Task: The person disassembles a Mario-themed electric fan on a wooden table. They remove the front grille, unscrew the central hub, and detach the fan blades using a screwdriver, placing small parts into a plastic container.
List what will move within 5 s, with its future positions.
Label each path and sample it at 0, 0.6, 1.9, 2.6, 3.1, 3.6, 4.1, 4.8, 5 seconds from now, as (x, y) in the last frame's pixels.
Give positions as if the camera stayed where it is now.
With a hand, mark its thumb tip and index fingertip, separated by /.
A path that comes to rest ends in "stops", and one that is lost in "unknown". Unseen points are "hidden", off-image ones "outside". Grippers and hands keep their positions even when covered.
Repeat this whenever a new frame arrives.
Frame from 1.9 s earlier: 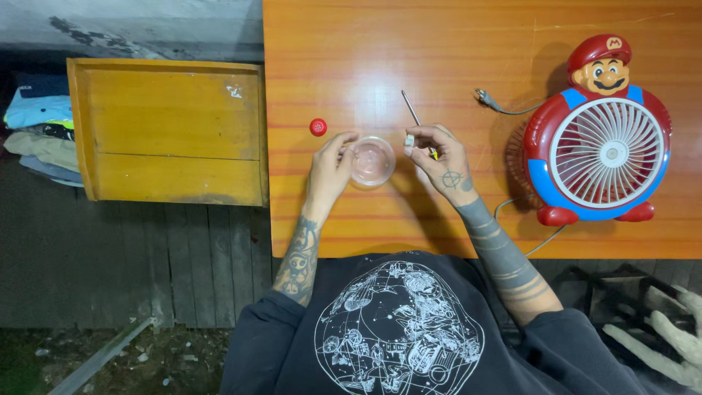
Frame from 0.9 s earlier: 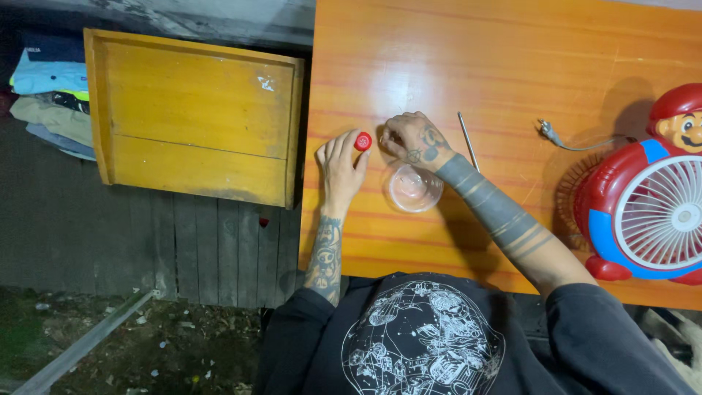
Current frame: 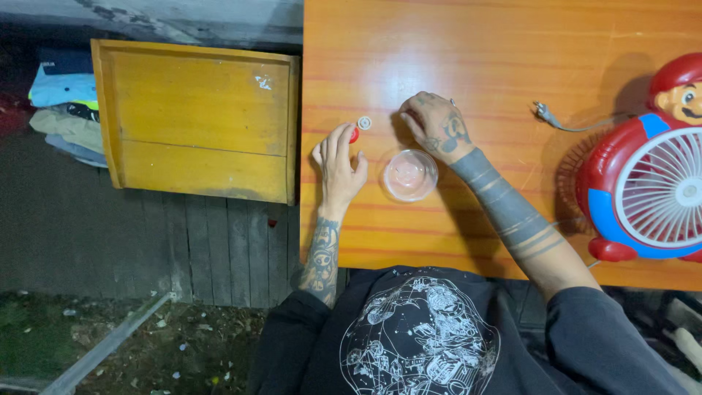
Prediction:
round white fan grille: (687, 192) (687, 192) (701, 149) (682, 139) (648, 117) (490, 78) (410, 41) (385, 34) (385, 34)
left hand: (361, 153)/(351, 124) (437, 164)/(449, 138) (622, 165)/(632, 150) (627, 158)/(633, 146) (605, 147)/(607, 135) (454, 102)/(453, 91) (392, 77)/(381, 52) (374, 66)/(363, 42) (374, 65)/(365, 42)
right hand: (406, 117)/(408, 114) (460, 182)/(471, 165) (697, 162)/(699, 158) (698, 162)/outside (682, 148)/(683, 144) (529, 113)/(536, 104) (441, 65)/(447, 59) (415, 51)/(419, 42) (416, 47)/(420, 40)

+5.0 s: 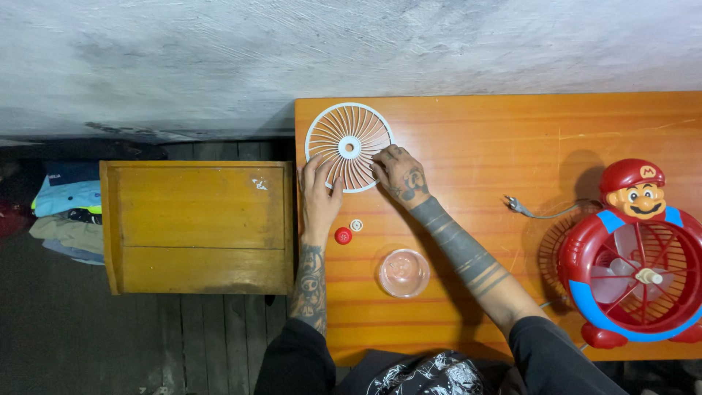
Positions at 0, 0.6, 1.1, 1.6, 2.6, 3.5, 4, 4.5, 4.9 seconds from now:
round white fan grille: (349, 147) (350, 117) stops
yellow and black screwdriver: (458, 265) (458, 265) (465, 279) (600, 382) outside outside outside outside outside
left hand: (338, 178)/(329, 162) (374, 217)/(374, 201) (455, 280)/(462, 266) (508, 324)/(510, 301) (598, 318)/(603, 305) (620, 269)/(613, 255) (626, 268)/(620, 255) stops
right hand: (373, 165)/(376, 159) (428, 210)/(427, 203) (449, 279)/(453, 257) (552, 330)/(557, 310) outside outside outside outside outside

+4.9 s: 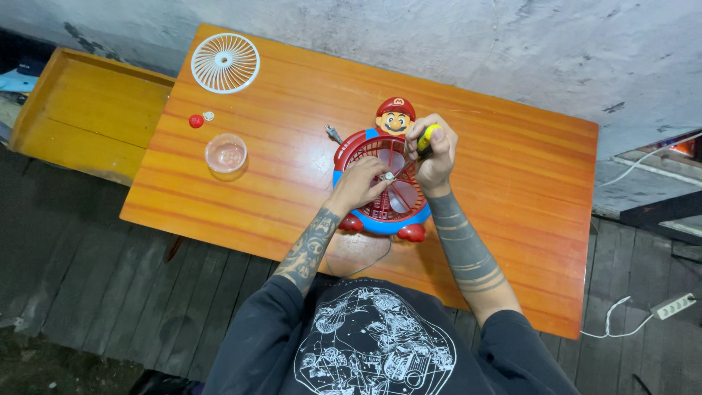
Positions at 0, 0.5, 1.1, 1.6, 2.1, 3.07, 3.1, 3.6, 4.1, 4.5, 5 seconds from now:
right hand: (440, 131)/(417, 136) (452, 116)/(423, 120) (438, 127)/(438, 120) (454, 116)/(434, 112) (459, 115)/(429, 121) (438, 129)/(438, 120) (440, 130)/(439, 121) (436, 129)/(434, 120) (455, 128)/(440, 122) (467, 116)/(432, 119) (472, 123)/(438, 118)

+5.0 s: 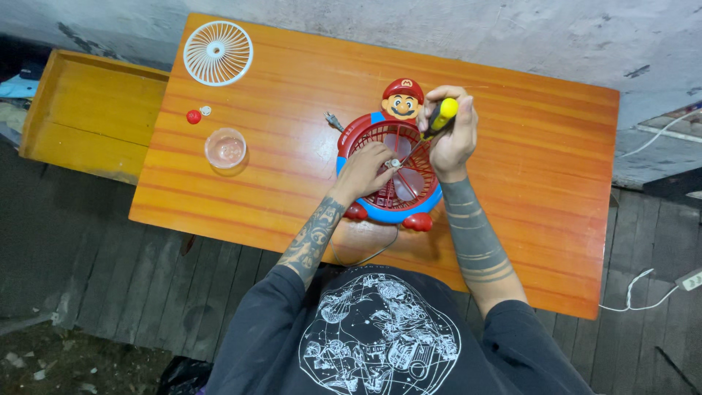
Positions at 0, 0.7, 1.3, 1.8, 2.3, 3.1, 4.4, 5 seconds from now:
yellow and black screwdriver: (432, 127) (433, 134) (442, 136) (470, 139) (475, 144) (478, 147) (471, 148) (477, 144)
right hand: (472, 97)/(436, 95) (474, 105)/(445, 93) (478, 114)/(461, 93) (533, 115)/(510, 92) (538, 120)/(516, 101) (543, 121)/(521, 104) (531, 119)/(510, 107) (536, 114)/(517, 103)

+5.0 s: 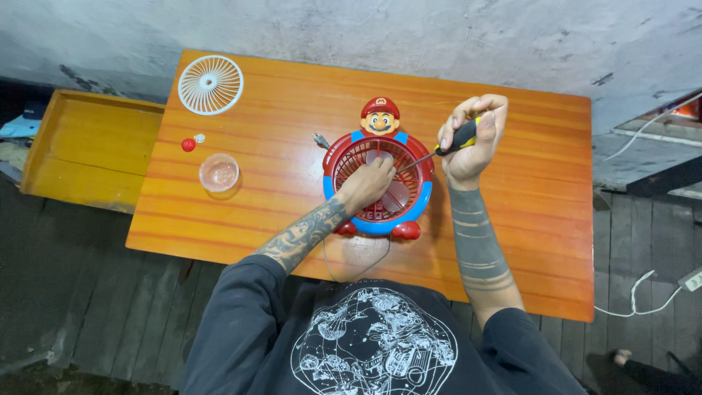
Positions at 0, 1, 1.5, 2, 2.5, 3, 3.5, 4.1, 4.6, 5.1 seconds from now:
yellow and black screwdriver: (446, 147) (416, 137) (405, 136) (403, 135) (405, 137) (401, 137) (399, 136) (398, 130) (381, 135) (380, 134)
left hand: (387, 179)/(385, 174) (373, 178)/(374, 159) (377, 177)/(374, 166) (378, 177)/(377, 168) (378, 177)/(377, 167) (378, 179)/(378, 169) (377, 178)/(376, 168) (365, 179)/(362, 165) (366, 179)/(364, 173) (368, 179)/(366, 174)
right hand: (496, 115)/(480, 108) (434, 117)/(426, 117) (425, 112)/(419, 115) (421, 111)/(415, 113) (425, 110)/(419, 111) (413, 113)/(418, 108) (440, 98)/(409, 112) (430, 98)/(415, 101) (393, 106)/(388, 106) (389, 107)/(385, 106)

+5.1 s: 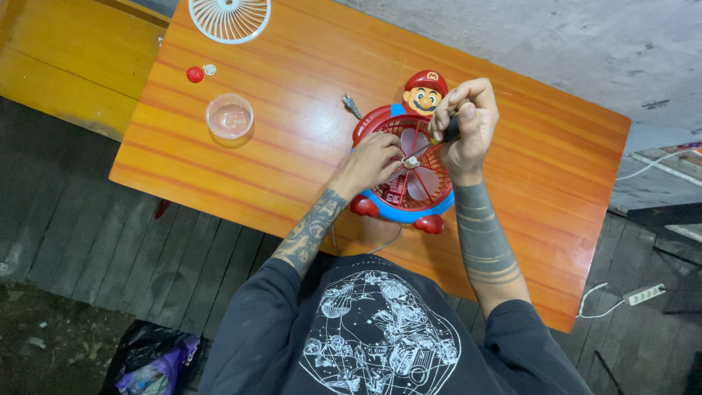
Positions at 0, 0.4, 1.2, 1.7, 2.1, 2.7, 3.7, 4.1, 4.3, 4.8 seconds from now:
yellow and black screwdriver: (445, 133) (438, 133) (437, 139) (441, 138) (435, 134) (440, 133) (438, 138) (442, 150) (448, 158) (445, 167)
left hand: (399, 165)/(399, 158) (398, 165)/(398, 158) (397, 166)/(397, 159) (397, 165)/(397, 157) (398, 166)/(397, 157) (397, 164)/(399, 155) (397, 166)/(396, 159) (398, 176)/(399, 167) stops
right hand: (470, 107)/(458, 101) (466, 120)/(462, 106) (478, 107)/(440, 121) (485, 100)/(451, 110) (469, 108)/(434, 104) (480, 99)/(448, 100) (480, 110)/(444, 108) (485, 141)/(455, 130) (500, 145)/(476, 127) (491, 161)/(472, 139)

